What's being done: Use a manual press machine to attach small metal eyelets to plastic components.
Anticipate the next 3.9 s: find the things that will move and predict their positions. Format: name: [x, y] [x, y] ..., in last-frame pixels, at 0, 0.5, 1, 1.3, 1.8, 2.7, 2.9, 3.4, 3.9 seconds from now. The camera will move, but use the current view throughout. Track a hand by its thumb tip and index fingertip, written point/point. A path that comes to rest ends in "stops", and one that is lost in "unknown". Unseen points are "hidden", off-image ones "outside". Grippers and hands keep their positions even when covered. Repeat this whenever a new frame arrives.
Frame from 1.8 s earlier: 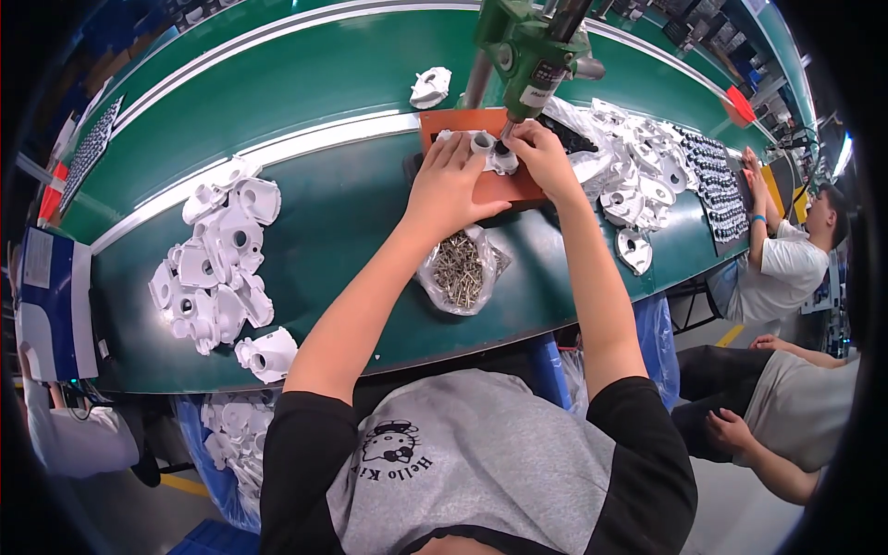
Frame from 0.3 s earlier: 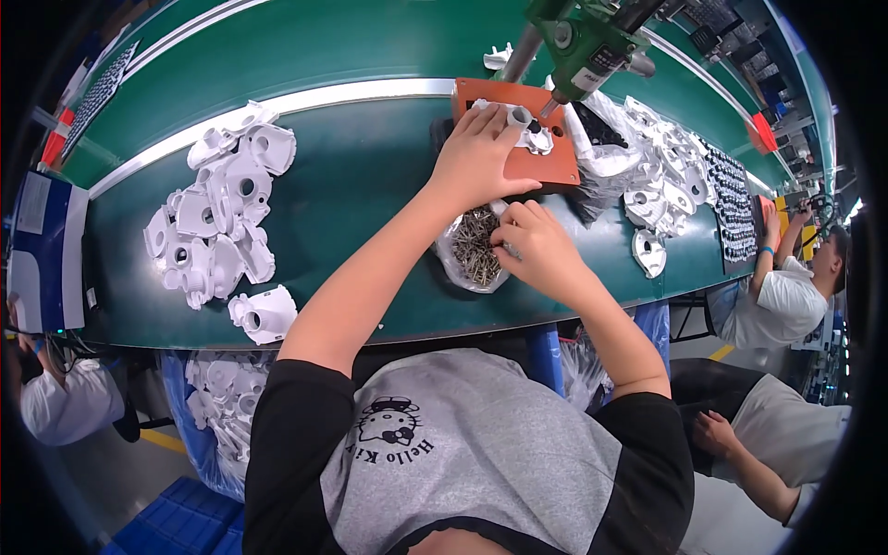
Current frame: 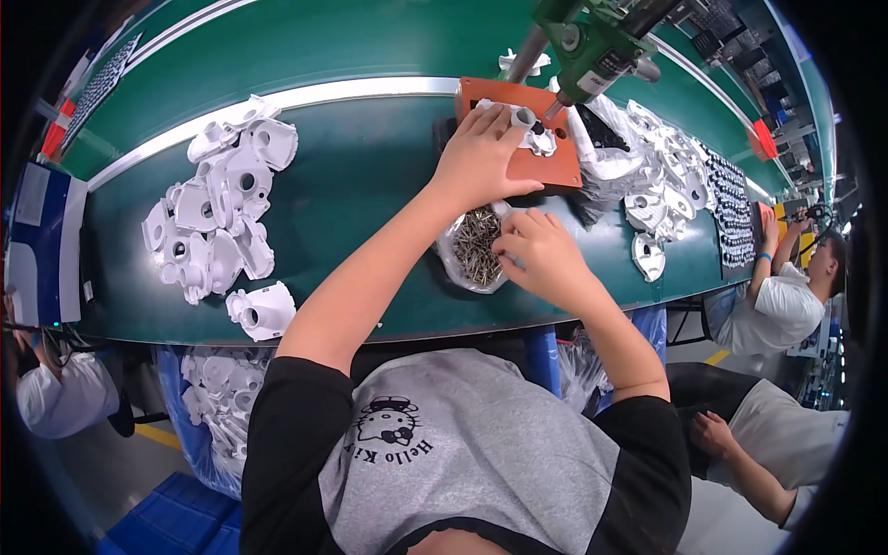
metal press lever with red knob: hidden hidden hidden hidden hidden hidden hidden [646, 3] [733, 107]
small metal eyelet pin: hidden [488, 251] [533, 205] [548, 125] [547, 123] [546, 123] [544, 122] [541, 124] hidden
right hand: [506, 259]/[502, 250] [497, 256]/[496, 249] [540, 209]/[539, 206] [558, 126]/[556, 128] [549, 122]/[549, 124] [539, 125]/[543, 121] [551, 123]/[551, 121] outside [829, 199]/[825, 181]

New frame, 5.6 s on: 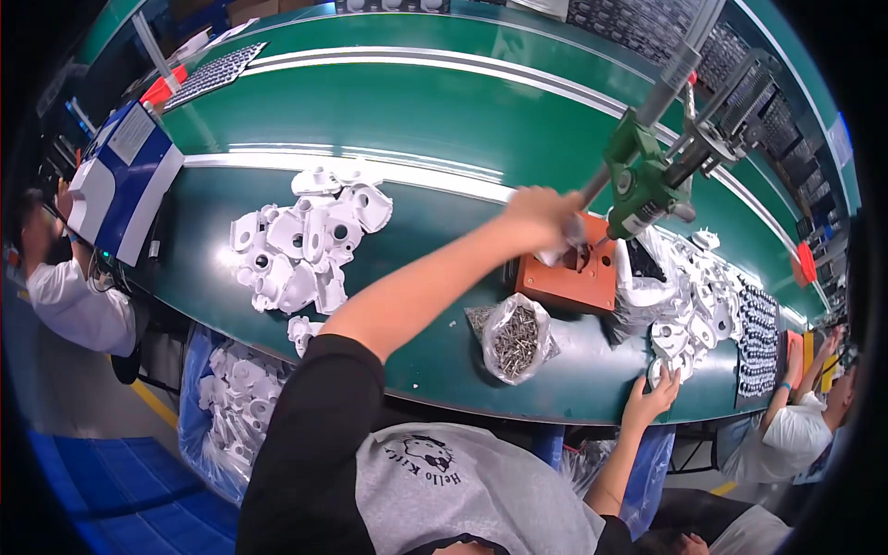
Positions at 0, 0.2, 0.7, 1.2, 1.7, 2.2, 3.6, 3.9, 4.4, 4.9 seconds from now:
white plastic housing: [562, 239] [463, 163] [461, 150] stops
white plastic housing: [337, 230] [337, 230] [337, 230] [357, 192] [398, 251] [480, 345] [512, 307] [541, 273] [585, 249] [584, 250]
left hand: [561, 239]/[568, 210] [459, 162]/[440, 142] [338, 196]/[352, 182] [349, 201]/[353, 183] [374, 206]/[400, 218] [460, 298]/[488, 311] [501, 367]/[490, 317] [518, 299]/[516, 270] [568, 262]/[573, 255] [569, 264]/[569, 257]
right hand: [643, 379]/[665, 367] [648, 381]/[666, 370] [647, 373]/[678, 373] [645, 364]/[685, 362] [668, 366]/[687, 347] [480, 377]/[497, 327] [541, 309]/[515, 291] [551, 335]/[531, 313] [630, 248]/[635, 241] [641, 240]/[643, 241]

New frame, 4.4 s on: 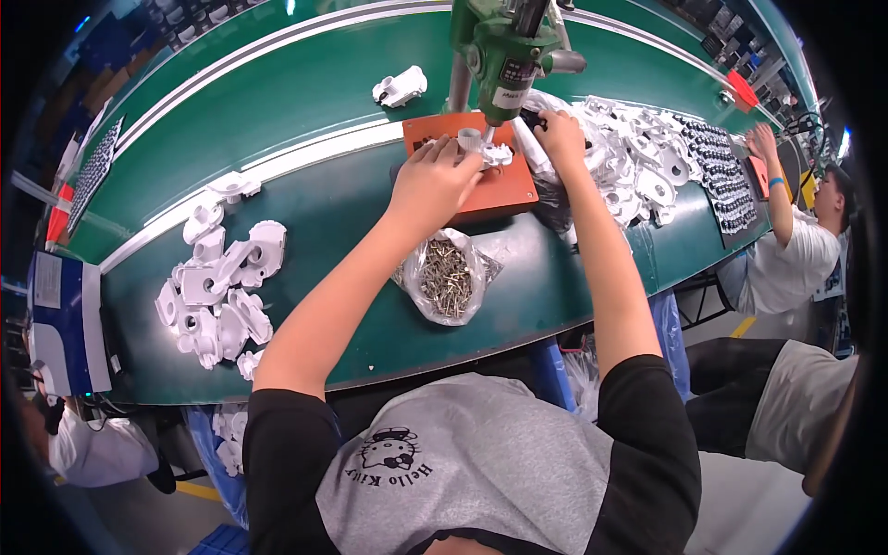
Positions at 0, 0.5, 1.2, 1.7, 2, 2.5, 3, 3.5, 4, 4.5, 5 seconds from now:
left hand: [465, 169]/[467, 161] [469, 171]/[465, 163] [471, 195]/[453, 173] [467, 194]/[453, 171] [467, 196]/[455, 173] [468, 197]/[454, 175] [477, 195]/[459, 175] [478, 190]/[462, 168] stops
right hand: [540, 127]/[541, 118] [548, 115]/[550, 114] [542, 120]/[545, 116] [501, 144]/[503, 135] [491, 151]/[490, 141] [486, 159]/[488, 154] [495, 158]/[496, 153] [488, 165]/[488, 155] [479, 256]/[472, 246] [475, 267]/[471, 259] [482, 246]/[478, 239]

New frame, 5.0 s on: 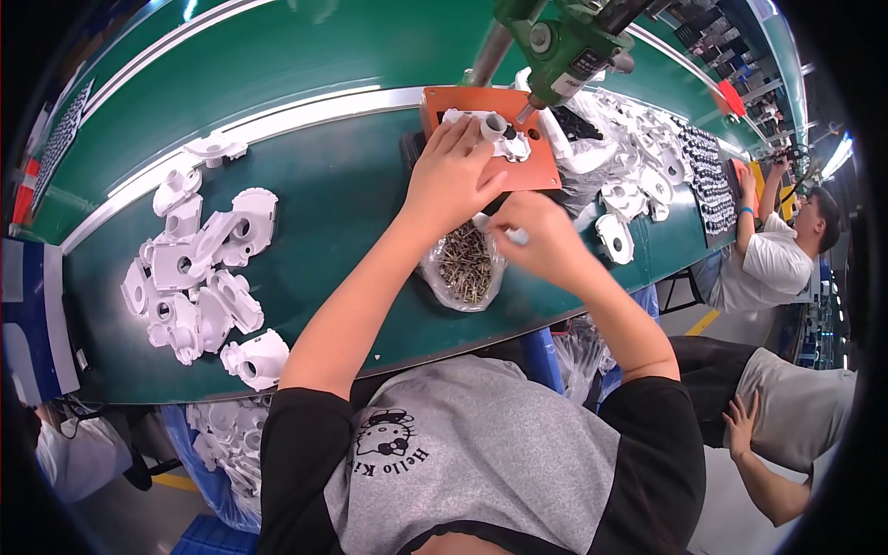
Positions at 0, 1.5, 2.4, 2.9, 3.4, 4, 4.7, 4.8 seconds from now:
white plastic housing: [491, 135] [491, 135] [491, 135] [491, 135] [491, 135] [494, 136] [397, 88] [342, 84]
metal press lever with red knob: hidden hidden [625, 19] [707, 128] [662, 154] outside outside outside
small metal eyelet pin: [487, 228] [515, 126] [513, 126] hidden hidden hidden hidden hidden
left hand: [497, 172]/[486, 144] [495, 175]/[482, 150] [490, 175]/[476, 153] [489, 177]/[477, 153] [492, 175]/[480, 149] [493, 169]/[468, 118] [394, 92]/[370, 78] [341, 87]/[315, 83]
right hand: [501, 230]/[498, 223] [514, 126]/[516, 124] outside [794, 208]/[781, 195] [693, 284]/[676, 292] [646, 31]/[629, 15] [607, 250]/[605, 243] [607, 250]/[608, 240]

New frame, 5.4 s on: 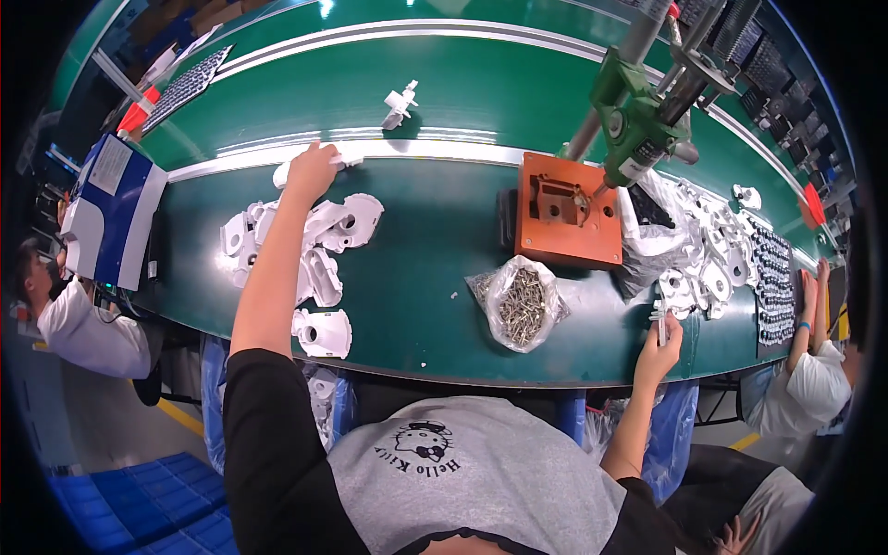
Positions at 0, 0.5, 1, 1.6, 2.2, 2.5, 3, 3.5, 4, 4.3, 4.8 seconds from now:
white plastic housing: [400, 105] [400, 105] [400, 105] [490, 114] [447, 104] [553, 122] stops
white plastic housing: [340, 157] [381, 191] [426, 221] [426, 221] [426, 221] [426, 221] [449, 273] [493, 307] [525, 305] [574, 288] [577, 200]
white plastic cover plate: [662, 323] [605, 301] [563, 284] [612, 319] [609, 318] [609, 317] [589, 306] [504, 289] [538, 304] [574, 311] hidden
left hand: [333, 167]/[333, 151] [353, 178]/[365, 176] [425, 191]/[419, 159] [484, 122]/[461, 94] [430, 103]/[398, 92] [423, 176]/[414, 156] [457, 265]/[435, 247] [480, 319]/[472, 281] [512, 351]/[498, 296] [538, 311]/[572, 278] [567, 223]/[567, 210]
right hand: [658, 324]/[667, 318] [623, 305]/[631, 288] [567, 290]/[576, 257] [615, 316]/[626, 300] [612, 314]/[622, 297] [614, 316]/[631, 291] [603, 305]/[590, 305] [526, 283]/[520, 272] [532, 287]/[504, 261] [570, 279]/[529, 269] [640, 198]/[640, 191]

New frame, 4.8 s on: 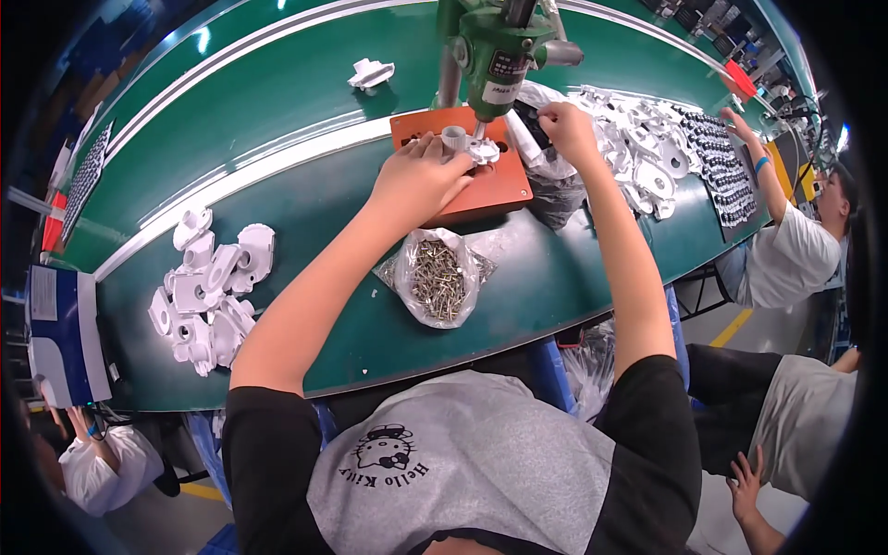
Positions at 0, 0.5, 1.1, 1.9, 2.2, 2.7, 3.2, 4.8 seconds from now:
white plastic housing: [461, 147] [449, 149] [437, 157] stops
small black plastic insert: hidden hidden [474, 147] [449, 155] stops
small metal eyelet pin: hidden hidden hidden hidden hidden [426, 253] [480, 144] [476, 142]
left hand: [459, 175]/[454, 161] [448, 172]/[449, 162] [468, 207]/[453, 173] [454, 186]/[452, 168] [453, 182]/[445, 172] stops
right hand: [540, 119]/[538, 111] [530, 105]/[535, 104] [488, 145]/[491, 139] [452, 258]/[444, 250] [439, 263]/[435, 254] [446, 251]/[444, 246] [498, 134]/[498, 138] [480, 142]/[489, 140]

